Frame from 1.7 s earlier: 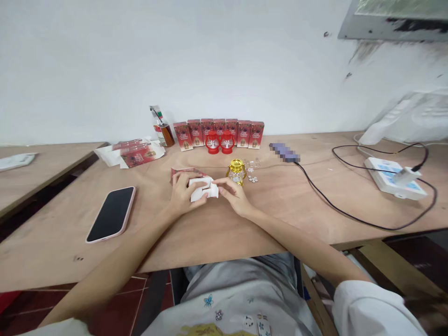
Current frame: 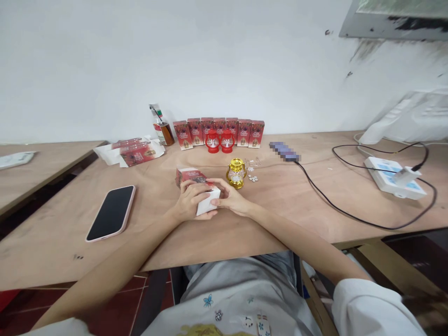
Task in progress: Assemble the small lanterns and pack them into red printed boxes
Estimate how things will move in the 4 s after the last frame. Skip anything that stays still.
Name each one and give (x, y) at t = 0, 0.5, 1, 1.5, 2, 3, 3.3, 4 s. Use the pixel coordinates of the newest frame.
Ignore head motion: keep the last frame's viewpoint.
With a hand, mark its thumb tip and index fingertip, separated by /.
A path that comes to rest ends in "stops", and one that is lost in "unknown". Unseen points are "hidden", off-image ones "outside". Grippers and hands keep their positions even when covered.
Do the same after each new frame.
red printed box: (198, 189) (203, 173) (207, 183) (213, 181) (214, 185) stops
small gold lantern: (237, 173) (237, 173) (237, 173) (247, 158) (210, 151) (215, 168) (214, 170) (218, 174)
left hand: (215, 211)/(210, 197) (201, 179)/(181, 158) (207, 187)/(189, 165) (216, 193)/(198, 168) (217, 194)/(199, 170) (219, 196)/(203, 165) (218, 196)/(201, 163) (216, 197)/(210, 170)
right hand: (211, 205)/(207, 182) (210, 203)/(202, 194) (230, 177)/(230, 159) (244, 155)/(257, 138) (209, 138)/(219, 129) (214, 170)/(217, 164) (217, 171)/(214, 166) (216, 163)/(217, 132)

